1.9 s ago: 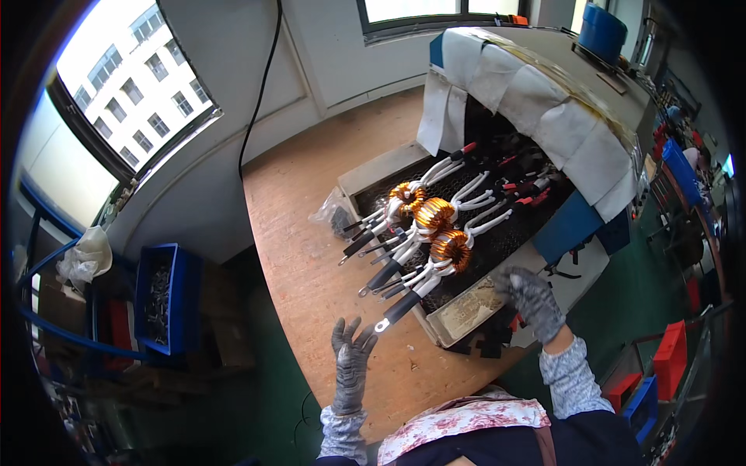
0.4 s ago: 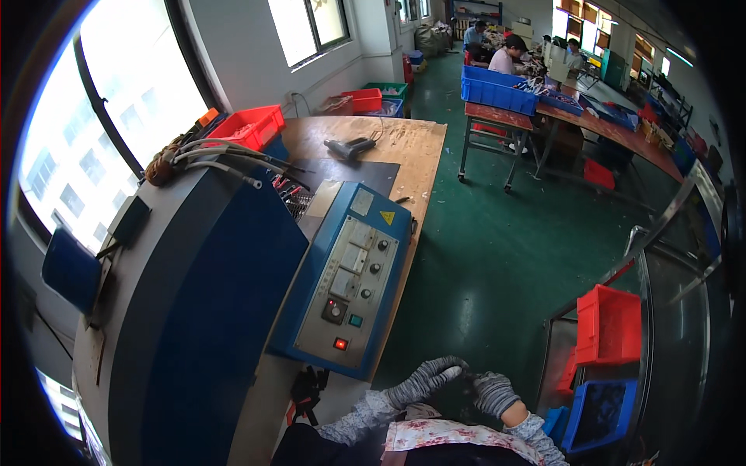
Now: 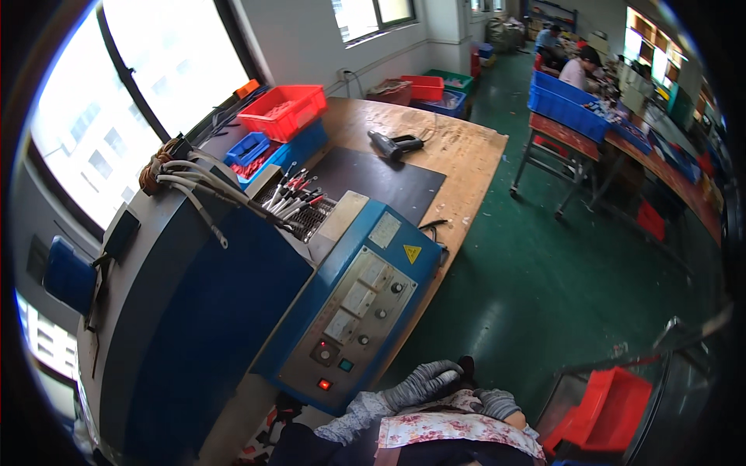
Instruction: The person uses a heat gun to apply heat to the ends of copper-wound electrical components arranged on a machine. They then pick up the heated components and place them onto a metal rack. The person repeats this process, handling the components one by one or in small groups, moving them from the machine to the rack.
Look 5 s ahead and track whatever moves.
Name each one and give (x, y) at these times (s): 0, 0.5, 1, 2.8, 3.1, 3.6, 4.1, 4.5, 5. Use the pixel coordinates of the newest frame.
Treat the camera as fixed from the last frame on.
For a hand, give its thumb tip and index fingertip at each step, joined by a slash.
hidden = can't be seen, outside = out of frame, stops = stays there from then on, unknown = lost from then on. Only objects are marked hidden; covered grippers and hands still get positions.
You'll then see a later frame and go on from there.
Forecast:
black heat gun: (389, 146) (389, 146) (389, 146) (389, 146) (389, 146) (392, 149) (390, 153) (392, 149) (377, 136)
bunch of three copper coils with white leads: (289, 198) (289, 198) (289, 198) (277, 209) (276, 211) (282, 206) stops
left hand: (453, 376)/(460, 374) (460, 291)/(463, 291) (292, 263)/(292, 248) (296, 226)/(287, 227) (299, 226)/(290, 230) (358, 353)/(368, 356) (363, 361)/(370, 379) (359, 381)/(368, 384) (359, 381)/(365, 389)
right hand: (472, 406)/(476, 394) (485, 280)/(482, 269) (463, 230)/(459, 224) (338, 199)/(338, 204) (372, 191)/(372, 196) (413, 153)/(404, 141) (411, 159)/(408, 151) (413, 160)/(404, 152) (396, 144)/(392, 141)

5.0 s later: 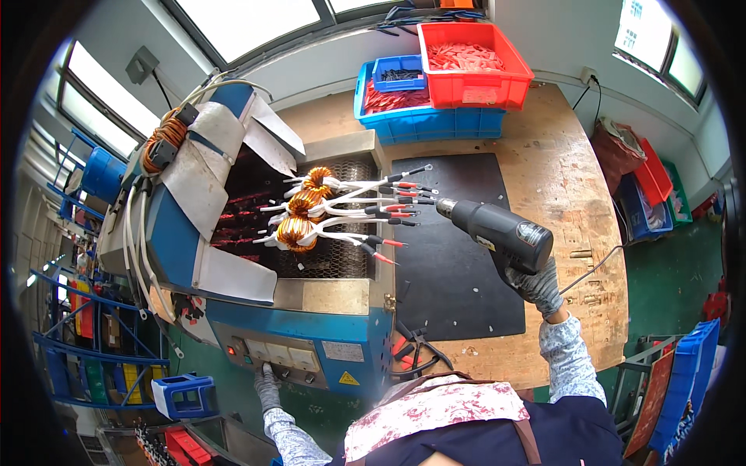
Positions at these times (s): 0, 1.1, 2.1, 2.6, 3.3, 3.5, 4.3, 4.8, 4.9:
black heat gun: (504, 235) (496, 206) (489, 193) (484, 189) (491, 206) (489, 215) (488, 224) (486, 255) (479, 252)
right hand: (508, 270)/(514, 255) (505, 250)/(508, 240) (497, 238)/(501, 225) (491, 234)/(494, 221) (498, 256)/(501, 240) (494, 265)/(496, 248) (484, 272)/(486, 257) (486, 302)/(496, 276) (483, 300)/(492, 276)

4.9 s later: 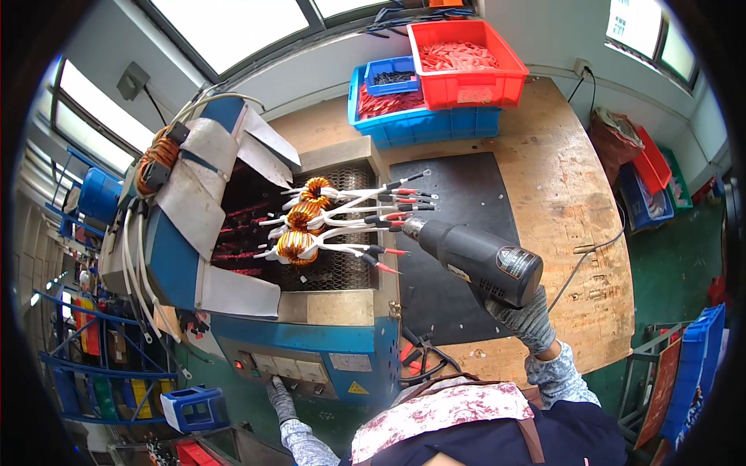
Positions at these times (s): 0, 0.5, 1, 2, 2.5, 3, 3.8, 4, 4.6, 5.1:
black heat gun: (484, 261) (477, 255) (482, 242) (490, 208) (494, 209) (484, 219) (481, 226) (482, 227) (496, 236) (488, 240)
right hand: (488, 304)/(497, 279) (482, 300)/(492, 279) (487, 286)/(494, 268) (492, 253)/(496, 243) (494, 251)/(498, 241) (488, 260)/(492, 251) (486, 267)/(490, 257) (487, 269)/(491, 259) (499, 278)/(504, 268) (493, 282)/(497, 268)

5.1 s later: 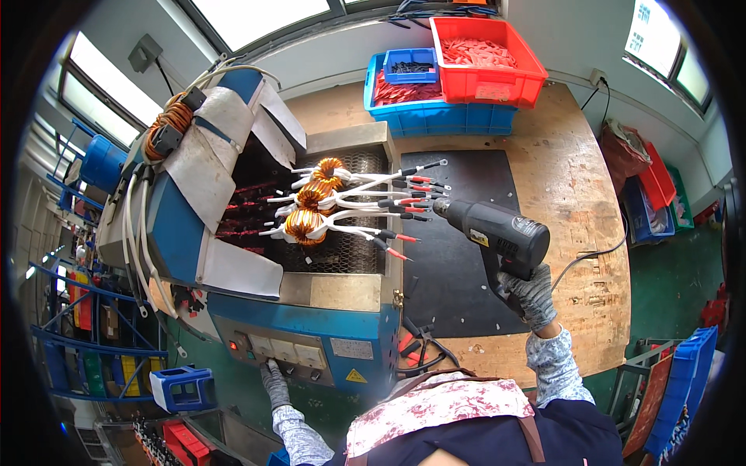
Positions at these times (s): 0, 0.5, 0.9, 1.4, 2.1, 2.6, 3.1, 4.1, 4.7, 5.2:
black heat gun: (499, 234) (520, 265) (543, 274) stops
bunch of three copper coils with white leads: (333, 202) (333, 202) (333, 202) (333, 202) (340, 200) (348, 196) (395, 237) outside outside outside
left hand: (270, 359)/(265, 360) (262, 360)/(271, 365) (264, 359)/(270, 364) (269, 358)/(273, 363) (270, 302)/(290, 290) (286, 246)/(312, 233) (380, 292)/(390, 270) outside outside outside
right hand: (501, 277)/(505, 263) (534, 290)/(538, 271) (550, 284)/(556, 268) (408, 278)/(416, 248) (397, 234)/(391, 224) (421, 185)/(412, 166) (469, 246)/(475, 219) outside outside outside

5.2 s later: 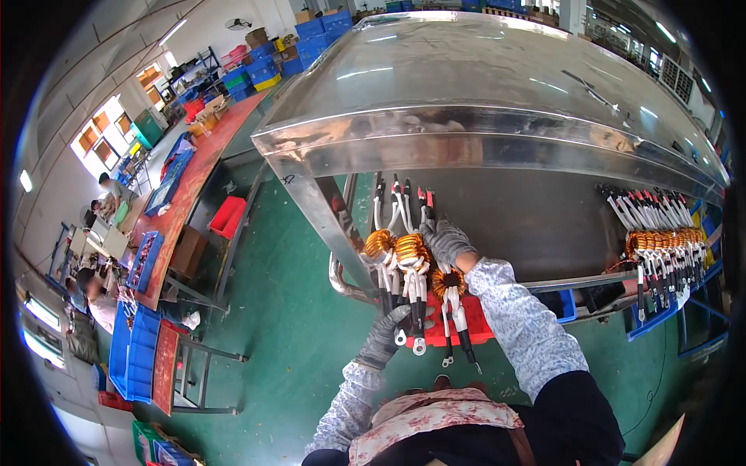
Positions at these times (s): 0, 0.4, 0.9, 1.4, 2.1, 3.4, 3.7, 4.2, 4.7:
bunch of three copper coils with white leads: (410, 256) (421, 251) (418, 249) (422, 252) (425, 251) hidden hidden hidden hidden
left hand: (409, 309)/(417, 294) (398, 308)/(399, 294) (399, 305)/(400, 300) (403, 329)/(397, 309) (383, 359)/(387, 347) outside outside unknown
right hand: (422, 224)/(436, 225) (460, 209)/(452, 214) (436, 214)/(433, 222) (433, 216)/(432, 223) (514, 321)/(518, 314) outside unknown

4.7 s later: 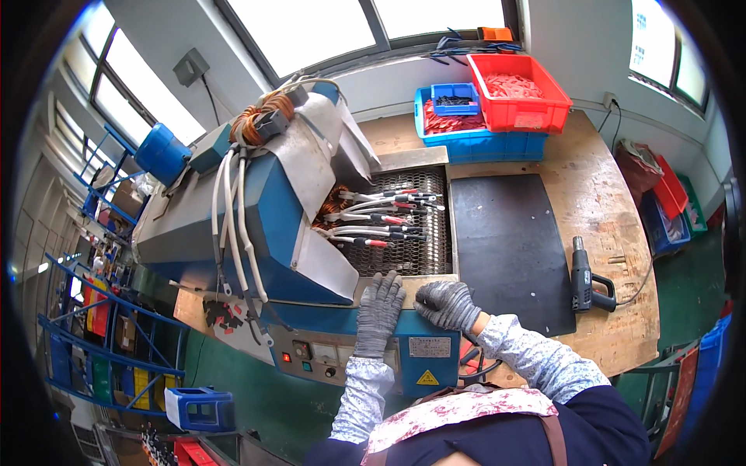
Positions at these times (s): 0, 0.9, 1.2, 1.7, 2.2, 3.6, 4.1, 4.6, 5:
bunch of three copper coils with white leads: (356, 214) (360, 218) (363, 215) (369, 216) (371, 218) (388, 214) (396, 215) (398, 209) (468, 202)
left hand: (367, 294)/(379, 276) (371, 307)/(382, 292) (383, 307)/(388, 290) (376, 294)/(384, 278) (376, 289)/(381, 268) (362, 272)/(366, 256) (387, 275)/(383, 261) (357, 252)/(373, 243) (399, 289)/(437, 262)
right hand: (419, 305)/(424, 300) (312, 241)/(319, 233) (330, 236)/(331, 228) (342, 213)/(343, 208) (386, 225)/(376, 216) (440, 260)/(439, 254) (452, 214)/(440, 208) (441, 175)/(440, 156) (549, 190)/(559, 145)

